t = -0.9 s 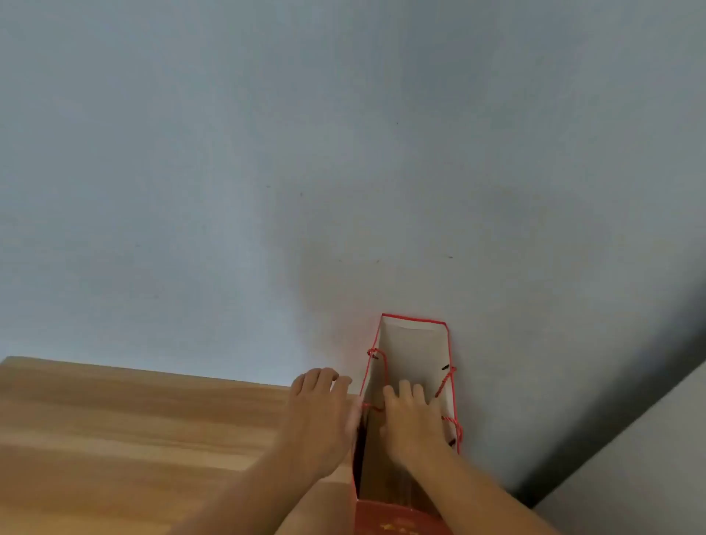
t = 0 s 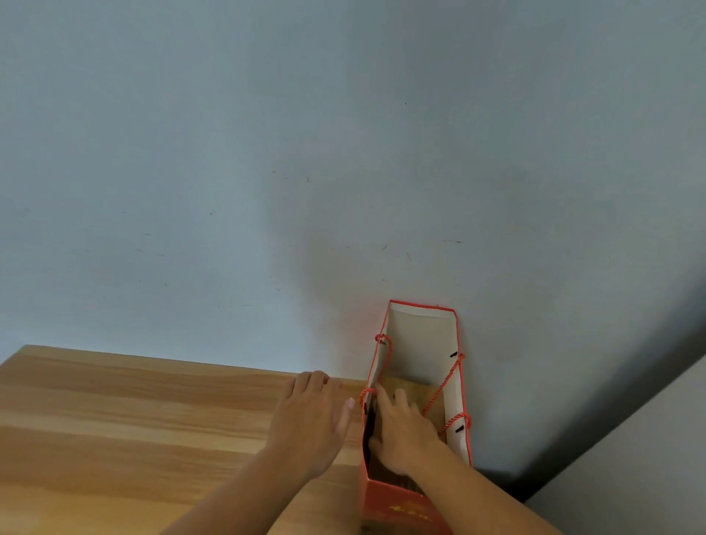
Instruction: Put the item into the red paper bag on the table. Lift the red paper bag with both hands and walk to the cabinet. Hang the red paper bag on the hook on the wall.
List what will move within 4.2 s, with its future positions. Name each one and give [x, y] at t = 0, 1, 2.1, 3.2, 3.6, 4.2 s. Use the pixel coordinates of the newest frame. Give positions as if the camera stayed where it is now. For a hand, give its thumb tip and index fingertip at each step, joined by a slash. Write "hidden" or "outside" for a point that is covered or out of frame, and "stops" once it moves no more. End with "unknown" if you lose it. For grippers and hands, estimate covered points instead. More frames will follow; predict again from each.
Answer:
red paper gift bag: [415, 441] [307, 460] hidden hidden outside outside
brown cardboard box: [417, 425] [311, 433] hidden hidden outside outside
left hand: [352, 398]/[341, 387] [301, 342]/[302, 370] unknown
right hand: [370, 439]/[373, 383] [296, 308]/[313, 318] unknown

